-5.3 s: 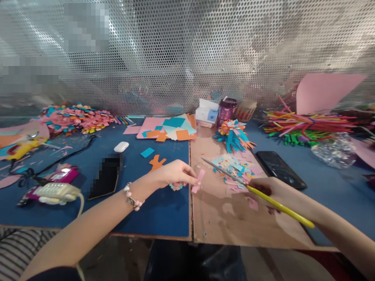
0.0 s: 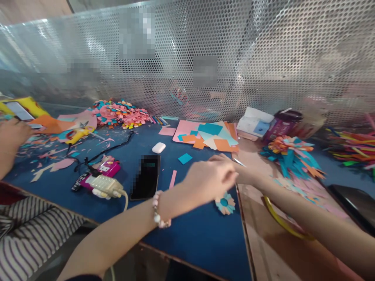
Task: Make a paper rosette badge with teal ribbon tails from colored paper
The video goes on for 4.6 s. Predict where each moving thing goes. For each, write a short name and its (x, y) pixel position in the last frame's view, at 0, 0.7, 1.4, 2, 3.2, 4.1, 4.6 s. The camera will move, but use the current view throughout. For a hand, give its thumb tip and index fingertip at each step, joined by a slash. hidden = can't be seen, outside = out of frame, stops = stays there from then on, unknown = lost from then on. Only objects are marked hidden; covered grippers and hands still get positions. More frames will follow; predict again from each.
bunch of orange paper strips: hidden (202, 178) (205, 176) (205, 176) (208, 172) stops
left hand: (232, 175)/(228, 175) (206, 186)/(200, 172) (206, 186)/(201, 177) (209, 185)/(204, 175) (220, 164)/(214, 171) (215, 168)/(214, 155) (214, 170)/(215, 153)
right hand: (211, 175)/(205, 169) (210, 178)/(209, 174) (211, 183)/(205, 174) (210, 171)/(210, 171) (217, 169)/(205, 148) (206, 168)/(209, 161) (211, 167)/(211, 170)

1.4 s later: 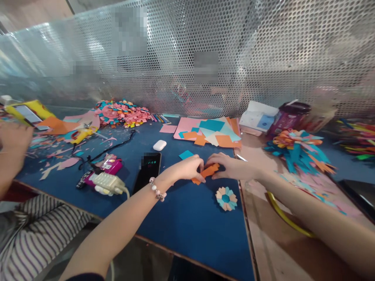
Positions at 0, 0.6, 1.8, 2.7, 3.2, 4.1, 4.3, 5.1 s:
bunch of orange paper strips: (206, 173) (205, 172) (208, 168) (208, 164) (206, 166) hidden hidden (213, 171)
left hand: (207, 182)/(201, 173) (209, 181)/(204, 171) (220, 160)/(214, 167) (215, 164)/(213, 150) (214, 166)/(214, 149) (216, 163)/(216, 149) (213, 163)/(216, 150) (215, 155)/(228, 169)
right hand: (211, 179)/(206, 170) (210, 167)/(210, 167) (217, 165)/(205, 144) (205, 164)/(209, 157) (211, 163)/(211, 166) (211, 164)/(204, 161) (208, 163)/(204, 158) (218, 154)/(218, 157)

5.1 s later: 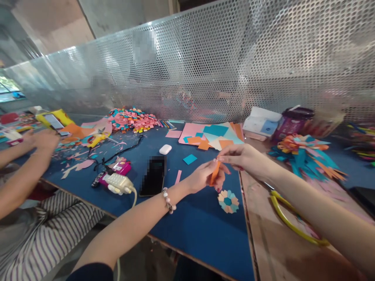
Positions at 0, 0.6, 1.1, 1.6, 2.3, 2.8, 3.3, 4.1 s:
bunch of orange paper strips: (214, 173) (211, 162) (212, 163) (213, 165) (221, 155) (222, 153) (222, 153) (225, 152)
left hand: (216, 159)/(229, 172) (211, 153)/(218, 168) (212, 154)/(221, 169) (214, 156)/(227, 167) (218, 161)/(227, 164) (216, 160)/(225, 161) (219, 162)/(226, 159) (219, 162)/(221, 160)
right hand: (219, 157)/(219, 160) (219, 150)/(218, 155) (219, 152)/(214, 154) (220, 151)/(218, 151) (227, 144)/(225, 143) (229, 142)/(227, 141) (233, 140)/(233, 139) (232, 141)/(232, 140)

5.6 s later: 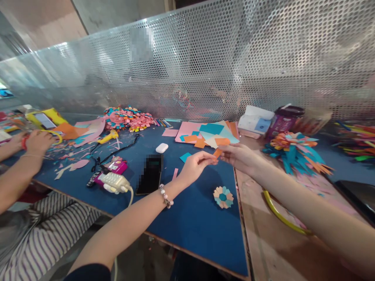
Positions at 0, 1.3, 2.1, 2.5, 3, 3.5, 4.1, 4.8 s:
bunch of orange paper strips: (217, 153) (211, 160) (216, 158) (217, 161) (217, 157) (210, 150) (211, 151) (212, 158)
left hand: (214, 160)/(216, 158) (212, 158)/(216, 167) (214, 160)/(215, 171) (216, 161)/(220, 173) (216, 161)/(215, 172) (210, 155)/(213, 165) (209, 159)/(210, 160) (209, 164)/(208, 165)
right hand: (218, 148)/(221, 147) (210, 154)/(214, 158) (218, 156)/(213, 154) (219, 157)/(218, 158) (219, 155)/(215, 152) (211, 153)/(212, 157) (213, 153)/(214, 158) (210, 166)/(210, 168)

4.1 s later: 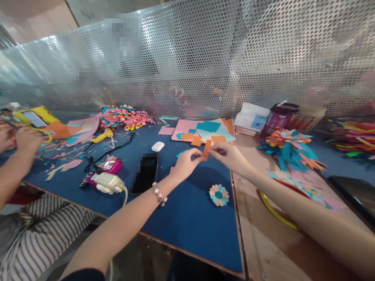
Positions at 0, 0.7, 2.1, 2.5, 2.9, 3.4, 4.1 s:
bunch of orange paper strips: (207, 149) (208, 155) (208, 158) (207, 160) (207, 159) (207, 160) (206, 162)
right hand: (209, 151)/(210, 156) (206, 164)/(207, 165) (207, 165)/(203, 167) (206, 165)/(205, 167) (206, 165)/(205, 168) (212, 162)/(206, 155) (211, 169)/(201, 161)

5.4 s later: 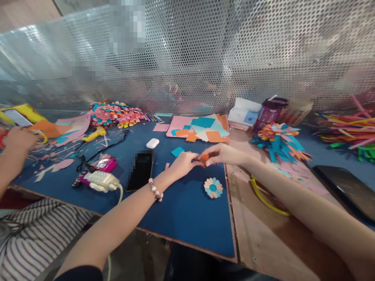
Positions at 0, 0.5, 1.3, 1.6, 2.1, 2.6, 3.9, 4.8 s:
bunch of orange paper strips: (204, 158) (203, 158) (201, 153) (200, 153) (201, 155) (200, 157) (180, 172) (179, 172)
left hand: (204, 163)/(204, 163) (205, 163)/(205, 165) (200, 157)/(200, 158) (200, 156)/(199, 157) (200, 161)/(200, 161) (199, 160)/(200, 160) (174, 132)/(178, 132) (171, 142)/(174, 141)
right hand: (206, 165)/(200, 161) (205, 164)/(202, 162) (201, 155)/(199, 148) (200, 152)/(199, 150) (204, 144)/(203, 142) (206, 146)/(202, 148) (178, 164)/(179, 160) (194, 143)/(192, 139)

